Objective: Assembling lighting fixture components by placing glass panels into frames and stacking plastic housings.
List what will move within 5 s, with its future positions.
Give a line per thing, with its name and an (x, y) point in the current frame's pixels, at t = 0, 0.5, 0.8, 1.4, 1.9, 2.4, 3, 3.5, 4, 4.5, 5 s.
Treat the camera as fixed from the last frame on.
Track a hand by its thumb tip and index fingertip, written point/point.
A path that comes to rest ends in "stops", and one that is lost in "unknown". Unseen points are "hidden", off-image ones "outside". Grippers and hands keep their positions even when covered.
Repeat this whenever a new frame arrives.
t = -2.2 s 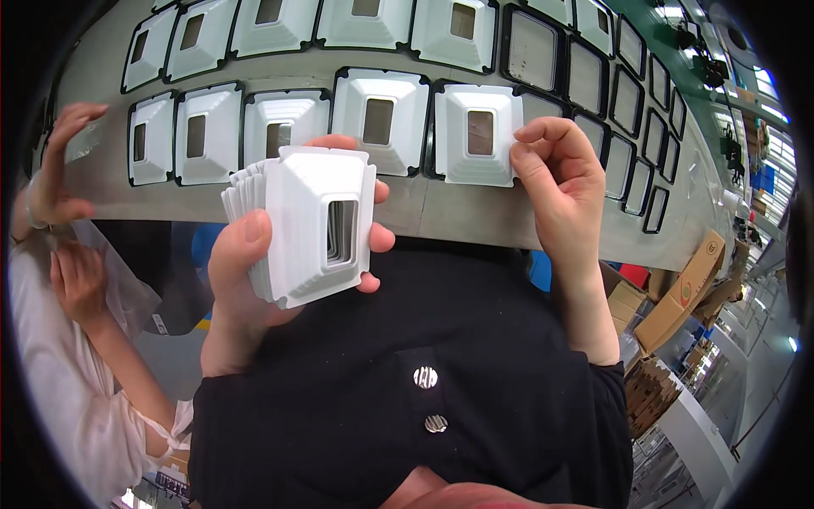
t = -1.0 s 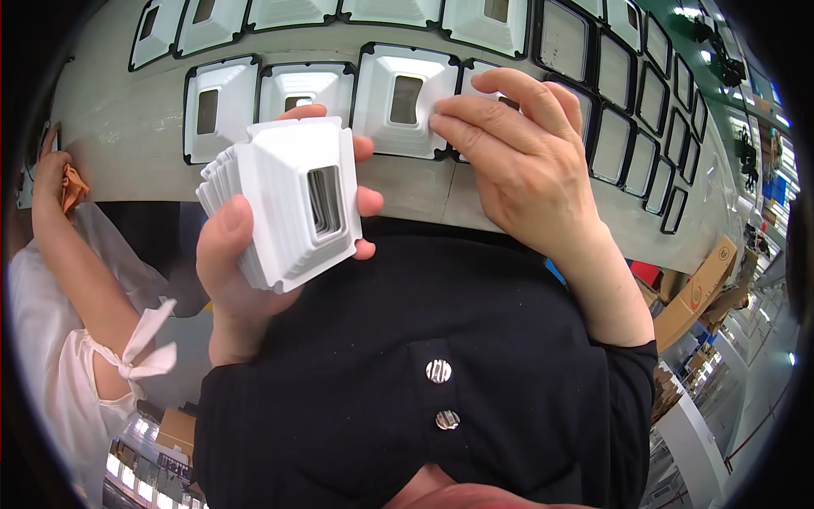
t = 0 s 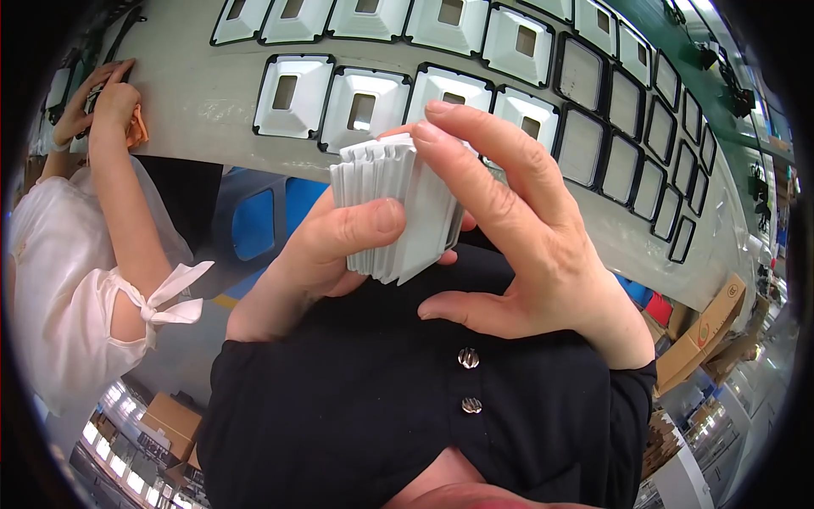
stack of white reflector housings: (397, 207) (464, 210) (529, 165) (521, 103) (513, 92) (514, 98) (545, 154) (571, 177) (572, 177) (539, 163) (533, 163)
white reflector housing: hidden hidden hidden (605, 96) (580, 76) (573, 73) (581, 74) stops
left hand: (399, 211)/(444, 136) (469, 198)/(494, 136) (559, 171)/(546, 102) (559, 81)/(524, 76) (551, 62)/(507, 73) (546, 58)/(515, 74) (590, 131)/(567, 112) (611, 230)/(574, 111) (597, 185)/(562, 106) (562, 119)/(549, 100) (549, 117)/(542, 108)
right hand: (444, 295)/(416, 141) (479, 276)/(565, 154) (545, 233)/(590, 197) (620, 128)/(625, 118) (596, 103)/(601, 92) (590, 100)/(596, 87) (551, 228)/(586, 81) (621, 213)/(604, 149) (652, 190)/(628, 110) (568, 218)/(597, 174) (565, 221)/(586, 200)

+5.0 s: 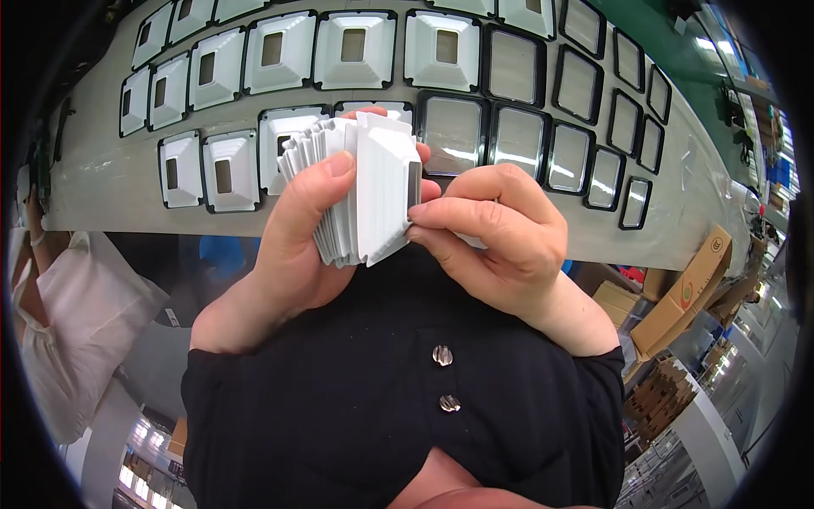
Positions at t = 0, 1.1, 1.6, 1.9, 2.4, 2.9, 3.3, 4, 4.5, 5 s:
stack of white reflector housings: (354, 188) (311, 169) (315, 172) (318, 180) (338, 185) (368, 214) (365, 225) (368, 230) (370, 235) (368, 244)
left hand: (332, 147)/(387, 110) (266, 122)/(341, 99) (281, 123)/(346, 100) (286, 134)/(351, 105) (321, 142)/(373, 108) (390, 219)/(417, 134) unknown
right hand: (419, 233)/(423, 212) (474, 161)/(489, 157) (462, 161)/(478, 154) (499, 166)/(506, 152) (480, 192)/(488, 155) (402, 298)/(388, 143) (404, 305)/(374, 171) (410, 318)/(386, 185) (418, 318)/(391, 196) (416, 333)/(390, 206)

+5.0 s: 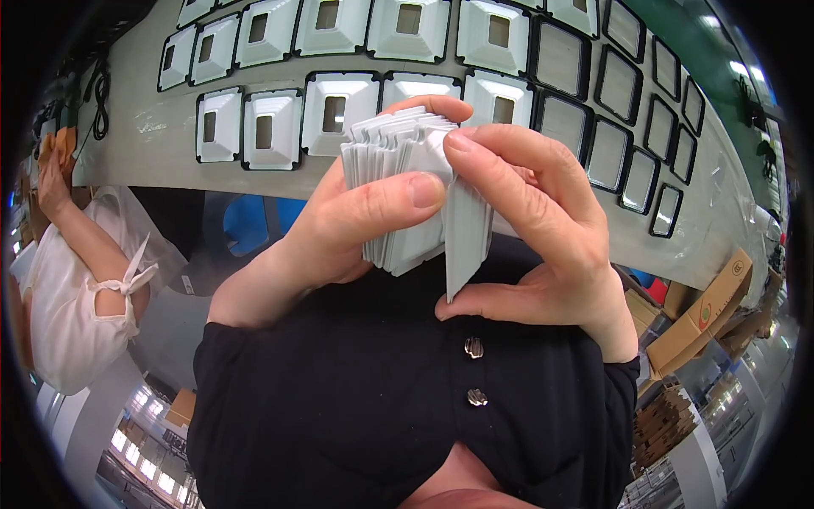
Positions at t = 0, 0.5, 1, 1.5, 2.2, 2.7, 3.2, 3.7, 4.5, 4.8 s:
stack of white reflector housings: (415, 193) (418, 191) (431, 156) (432, 121) (424, 90) (451, 164) (466, 188) (454, 154) (452, 132) (430, 143)
white reflector housing: hidden hidden hidden (587, 79) (555, 58) (563, 57) stops
white reflector housing: hidden hidden hidden hidden hidden hidden hidden (549, 176) (534, 160) (539, 156)
left hand: (443, 189)/(464, 107) (400, 155)/(441, 97) (407, 111)/(452, 76) (424, 69)/(464, 67) (421, 48)/(453, 55) (423, 87)/(512, 117) (471, 136)/(515, 100) (472, 94)/(492, 106) (463, 86)/(487, 96) (437, 105)/(469, 98)
right hand: (448, 301)/(445, 150) (454, 304)/(500, 119) (488, 245)/(512, 190) (597, 117)/(605, 107) (565, 82)/(572, 71) (534, 187)/(509, 156) (522, 261)/(524, 222) (582, 184)/(593, 182) (563, 158)/(575, 153) (551, 159)/(566, 155)

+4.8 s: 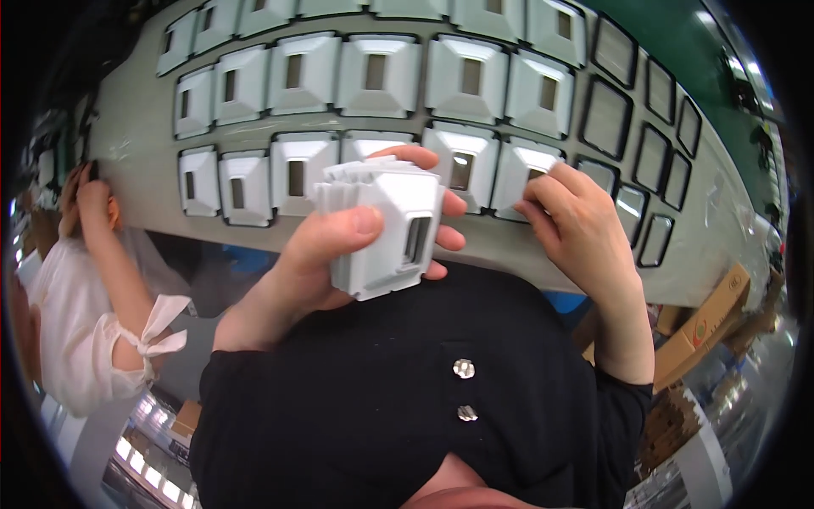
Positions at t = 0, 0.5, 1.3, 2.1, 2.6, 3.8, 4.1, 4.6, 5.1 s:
stack of white reflector housings: (382, 227) (419, 245) (358, 254) (473, 260) (477, 258) (531, 260) (571, 265) (619, 267) (617, 257)
white reflector housing: (541, 94) (541, 94) (567, 109) (546, 109) stops
white reflector housing: (527, 178) (508, 166) (460, 161) stops
black frame with white reflector: (557, 28) (557, 28) (557, 28) (557, 28) (614, 66) (543, 36) stops
left hand: (373, 210)/(431, 157) (427, 244)/(456, 181) (345, 259)/(400, 183) (486, 269)/(483, 187) (489, 264)/(495, 185) (554, 277)/(563, 176) (607, 280)/(601, 199) (654, 272)/(634, 199) (642, 258)/(631, 199)
right hand: (525, 206)/(540, 202) (498, 201)/(509, 196) (566, 147)/(579, 117) (540, 148)/(545, 117) (616, 86)/(624, 71) (540, 287)/(571, 213) (566, 295)/(617, 221) unknown

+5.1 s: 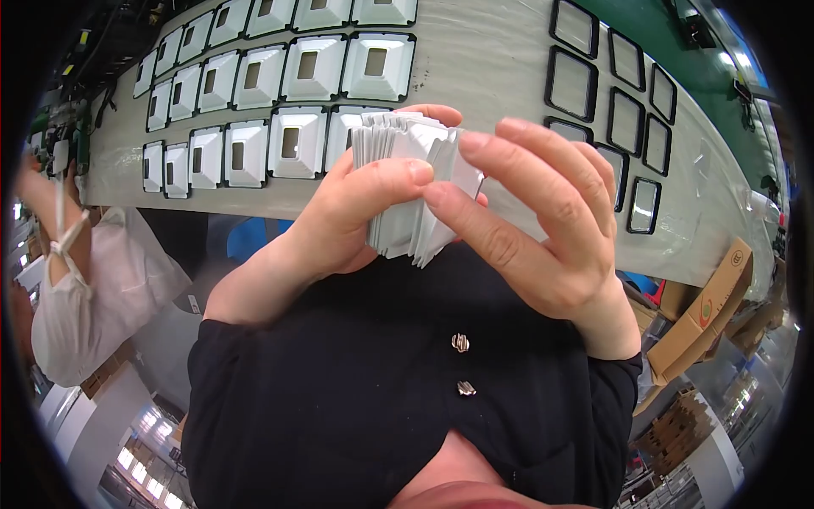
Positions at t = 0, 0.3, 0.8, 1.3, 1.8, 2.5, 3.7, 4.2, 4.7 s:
stack of white reflector housings: (413, 185) (394, 169) (384, 140) (375, 133) (366, 126) (372, 161) (394, 153) (390, 146) (387, 153)
white reflector housing: hidden (490, 210) (589, 39) (575, 33) (490, 15) (455, 10) stops
white reflector housing: hidden hidden hidden hidden hidden hidden (587, 91) (577, 92) (550, 82)
black frame with glass panel: (574, 28) (574, 28) (574, 28) (574, 28) (489, 17) (455, 9) stops
black frame with glass panel: (571, 84) (571, 84) (571, 84) (571, 84) (571, 84) (571, 84) (571, 84) (571, 84) (551, 86)
left hand: (421, 168)/(459, 120) (390, 145)/(446, 119) (389, 120)/(419, 99) unknown
right hand: (473, 217)/(446, 187) (542, 204)/(546, 183) (612, 41)/(615, 36) (597, 41)/(609, 37) (500, 31)/(504, 22) (453, 160)/(382, 108) (618, 106)/(624, 102) (601, 104)/(611, 103) (559, 112)/(557, 79)

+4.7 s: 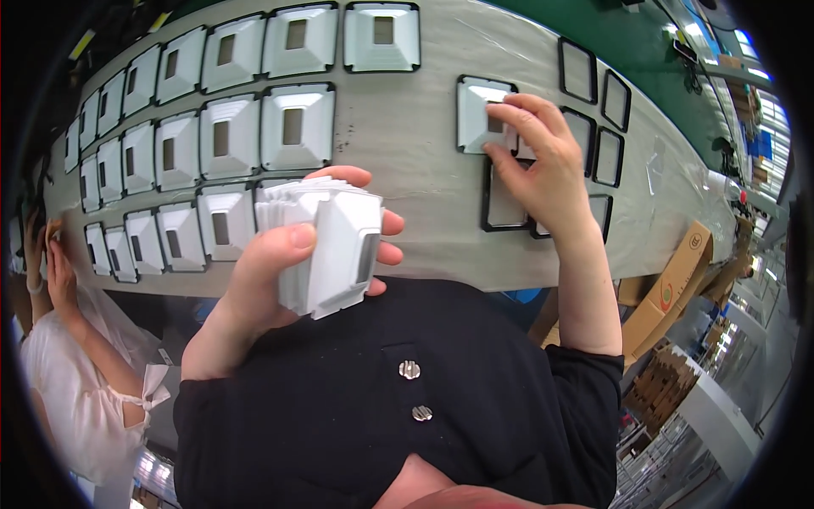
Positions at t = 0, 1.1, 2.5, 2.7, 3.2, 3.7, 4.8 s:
stack of white reflector housings: (323, 246) (332, 272) (328, 273) (303, 274) (281, 298) (320, 276) hidden
white reflector housing: (487, 116) (379, 118) stops
white reflector housing: hidden (423, 303) (503, 196) (485, 207) (376, 216) stops
white reflector housing: hidden hidden hidden hidden hidden (423, 313) (573, 72)
black frame with glass panel: (487, 116) (379, 118) stops
black frame with glass panel: (506, 200) (506, 200) (502, 198) (485, 208) (376, 216) stops
left hand: (308, 228)/(365, 172) (307, 237)/(374, 206) (299, 244)/(368, 198) (254, 243)/(342, 191) (250, 289)/(322, 217) (326, 287)/(361, 199) unknown
right hand: (497, 145)/(494, 112) (468, 291)/(461, 283) (513, 227)/(513, 198) (492, 238)/(493, 207) (391, 266)/(344, 247) (503, 270)/(503, 272) (597, 85)/(606, 77)

